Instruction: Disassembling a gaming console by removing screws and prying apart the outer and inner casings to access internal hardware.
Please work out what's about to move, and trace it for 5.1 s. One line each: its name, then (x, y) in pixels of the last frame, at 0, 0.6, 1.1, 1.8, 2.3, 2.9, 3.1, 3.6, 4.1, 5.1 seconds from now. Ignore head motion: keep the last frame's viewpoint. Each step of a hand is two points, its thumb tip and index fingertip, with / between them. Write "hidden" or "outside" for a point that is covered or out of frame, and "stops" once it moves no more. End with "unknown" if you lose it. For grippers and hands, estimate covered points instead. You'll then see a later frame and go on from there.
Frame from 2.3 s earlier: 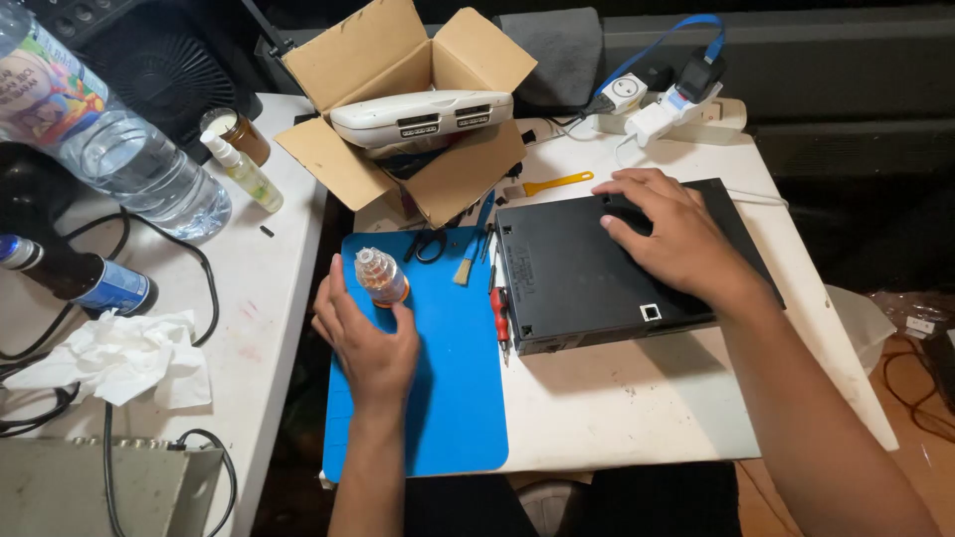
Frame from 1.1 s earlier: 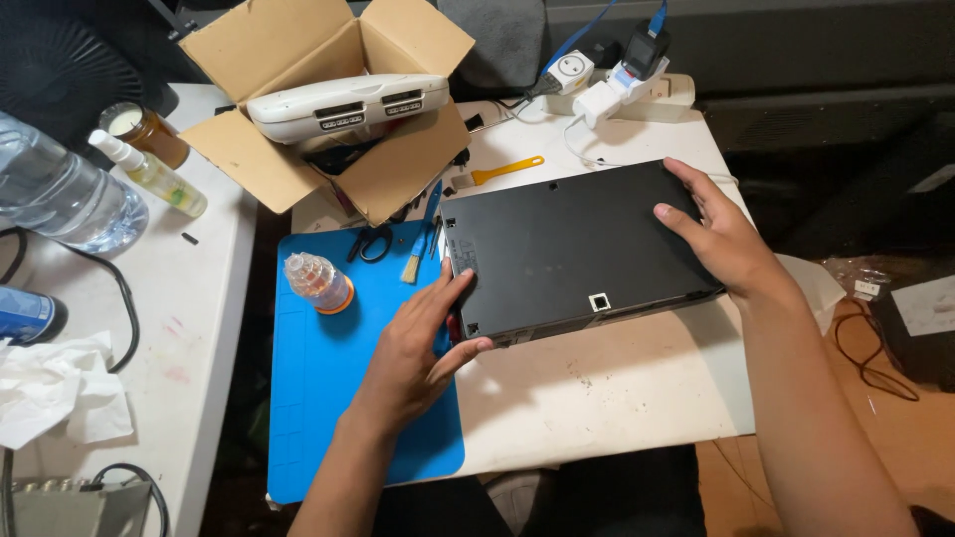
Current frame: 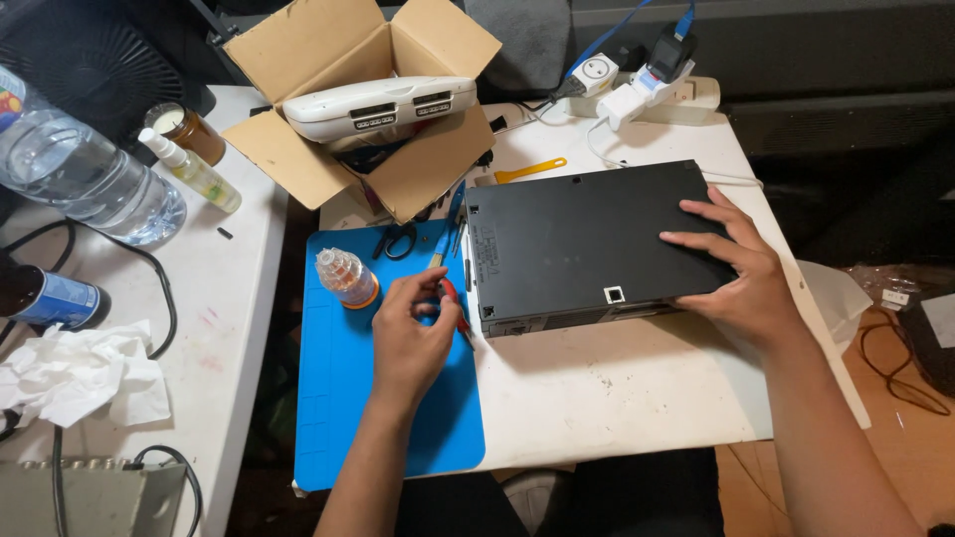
black game console: (597, 246) (621, 259) (645, 271) (642, 270) (641, 274) (626, 260) stops
red-handled screwdriver: (455, 309) (448, 305) hidden hidden hidden hidden hidden (550, 234) (667, 212) (756, 132)
pair of thin metal tool bits: (455, 239) (455, 239) hidden hidden (477, 233) (392, 322) (395, 321) (375, 330) (375, 330) hidden
left hand: (448, 298)/(447, 266) (460, 291)/(458, 268) (443, 264)/(452, 256) (447, 261)/(454, 240) (466, 253)/(455, 245) (396, 340)/(382, 338) (399, 340)/(382, 319) (548, 235)/(521, 180) (666, 222)/(667, 208) (757, 158)/(741, 136)
right hand: (670, 295)/(668, 237) (749, 310)/(692, 259) (771, 329)/(721, 274) (769, 332)/(722, 272) (747, 291)/(722, 274) (752, 324)/(707, 266) (751, 323)/(712, 268) (794, 182)/(777, 175) (740, 175)/(738, 170) (740, 184)/(742, 176)

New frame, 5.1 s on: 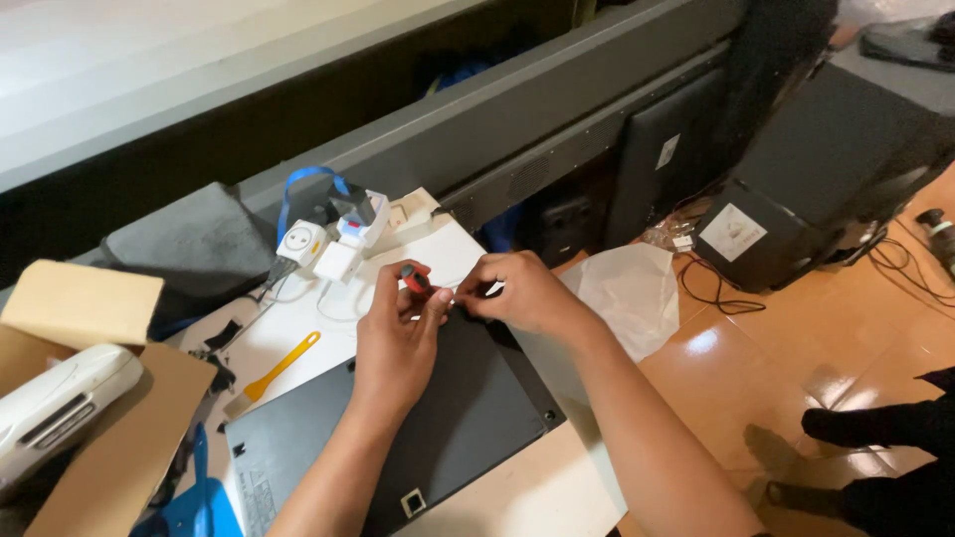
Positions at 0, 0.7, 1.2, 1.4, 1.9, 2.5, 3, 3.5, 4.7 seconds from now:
red-handled screwdriver: (419, 282) (420, 298) (418, 310) (418, 308) (415, 306) (426, 307) (414, 310) stops
left hand: (444, 291)/(425, 274) (450, 306)/(421, 296) (454, 319)/(425, 312) (454, 318)/(425, 310) (446, 312)/(419, 306) (466, 315)/(437, 310) (446, 312)/(426, 314) (462, 308)/(436, 314) (454, 314)/(435, 316)

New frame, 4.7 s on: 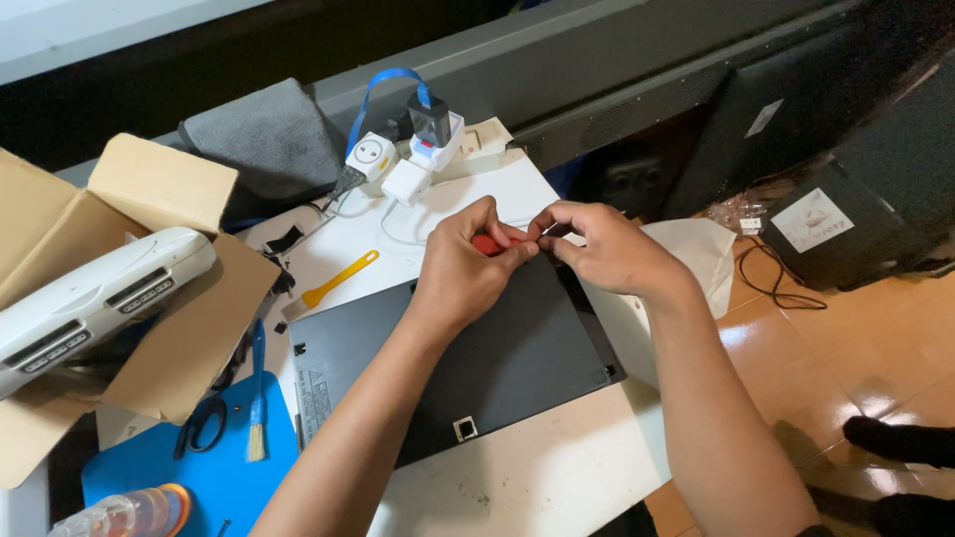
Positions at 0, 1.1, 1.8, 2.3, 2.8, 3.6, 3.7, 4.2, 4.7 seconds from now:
red-handled screwdriver: (492, 243) (495, 243) (428, 268) outside outside (566, 357) stops
small black square screw cover: hidden hidden (503, 269) hidden hidden (257, 524) stops
left hand: (532, 252)/(512, 250) (517, 247)/(505, 250) (453, 283)/(423, 251) outside (123, 517)/outside (592, 367)/(566, 343) (595, 372)/(568, 345) (590, 362)/(558, 335) (601, 368)/(570, 342)
right hand: (544, 244)/(531, 240) (543, 250)/(535, 246) (506, 270)/(498, 259) (256, 517)/(254, 518) (343, 508)/(318, 502) (610, 398)/(599, 387) (608, 395)/(601, 389) (605, 393)/(601, 381) (613, 393)/(604, 385)

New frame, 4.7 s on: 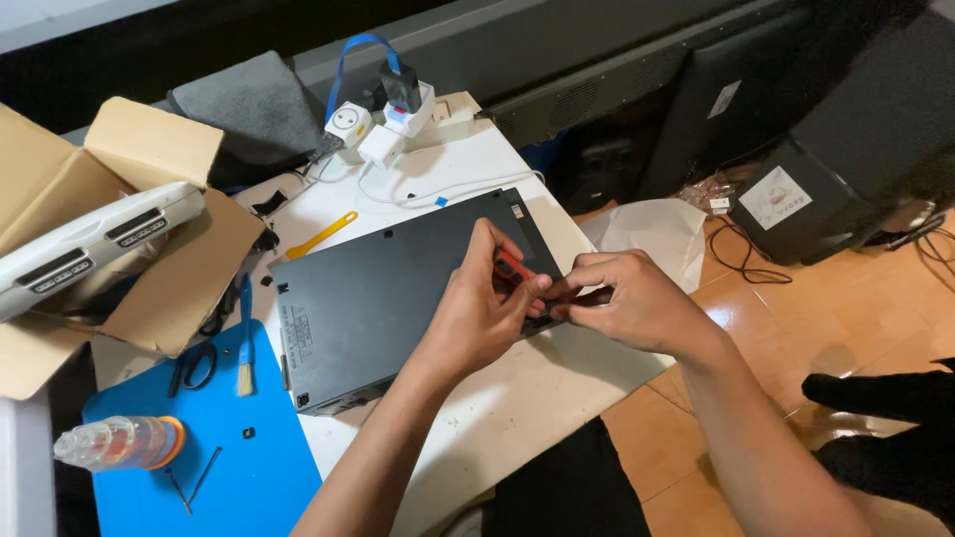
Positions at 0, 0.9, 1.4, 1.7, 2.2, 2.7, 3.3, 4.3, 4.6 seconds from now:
red-handled screwdriver: (515, 268) (512, 265) (512, 265) (489, 266) (220, 427) (128, 526) (530, 268) (559, 276) (541, 274)
small black square screw cover: hidden hidden hidden (556, 300) (359, 461) (209, 479) (228, 458) stops
left hand: (544, 278)/(519, 260) (539, 275)/(520, 254) (536, 270)/(518, 254) (514, 262)/(488, 245) (243, 402)/(198, 394) (148, 509)/(96, 519) (550, 291)/(544, 228) (556, 310)/(566, 281) (554, 296)/(531, 287)
right hand: (561, 310)/(553, 304) (561, 307)/(553, 306) (559, 307)/(558, 304) (550, 309)/(558, 295) (364, 468)/(362, 465) (217, 494)/(203, 458) (585, 225)/(556, 242) (545, 285)/(570, 255) (538, 280)/(533, 259)

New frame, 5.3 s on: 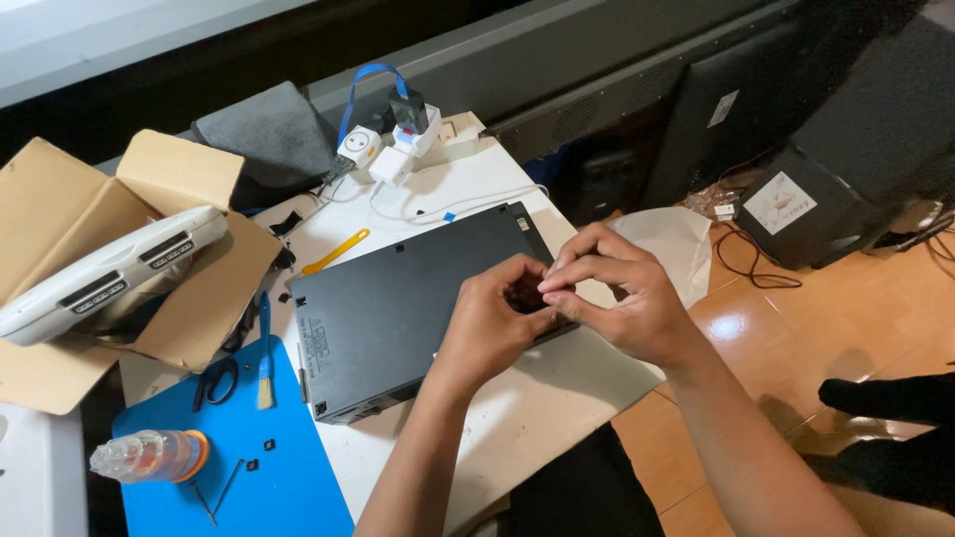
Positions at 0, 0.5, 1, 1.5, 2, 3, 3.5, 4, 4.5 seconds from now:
red-handled screwdriver: (546, 286) (560, 285) (551, 281) (547, 283) (514, 264) stops
left hand: (563, 315)/(555, 286) (571, 312)/(569, 278) (564, 306)/(560, 283) (564, 302)/(549, 285) (544, 279)/(528, 262) stops
right hand: (552, 294)/(548, 285) (563, 288)/(548, 271) (553, 285)/(546, 276) (568, 289)/(563, 250) (558, 317)/(565, 310) (558, 315)/(568, 312) (547, 317)/(565, 308) (553, 316)/(575, 306) (557, 326)/(566, 312)

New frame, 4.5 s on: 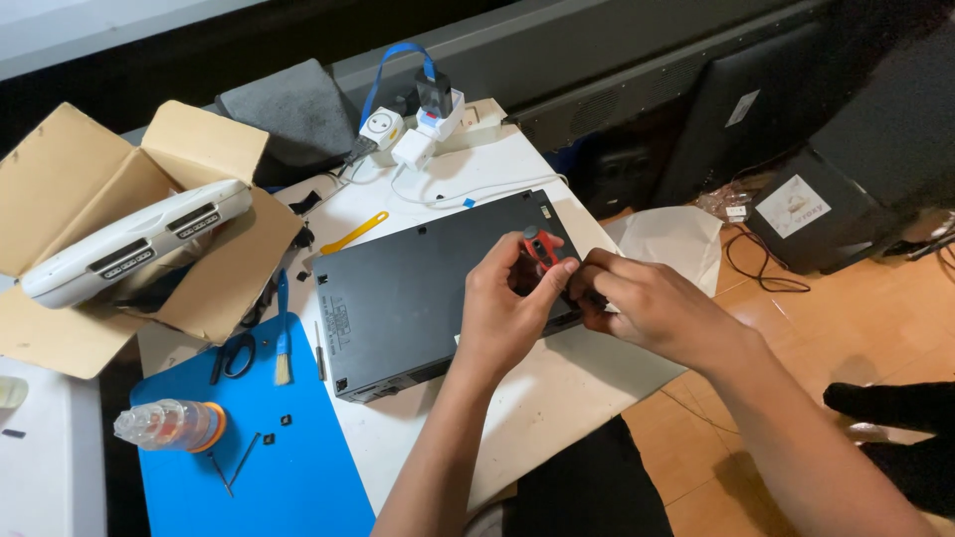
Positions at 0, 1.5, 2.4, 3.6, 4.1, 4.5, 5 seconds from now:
red-handled screwdriver: (543, 251) (279, 441) (513, 152) (526, 157) (530, 159) (504, 152) (513, 160)
left hand: (574, 265)/(558, 246) (295, 437)/(281, 420) (524, 158)/(517, 136) (524, 172)/(538, 136) (515, 177)/(545, 139) (505, 165)/(508, 132) (513, 165)/(516, 138)
right hand: (581, 314)/(591, 300) (483, 263)/(483, 262) (538, 192)/(528, 184) (563, 160)/(553, 150) (515, 153)/(526, 140) (545, 180)/(527, 167) (544, 188)/(525, 182)

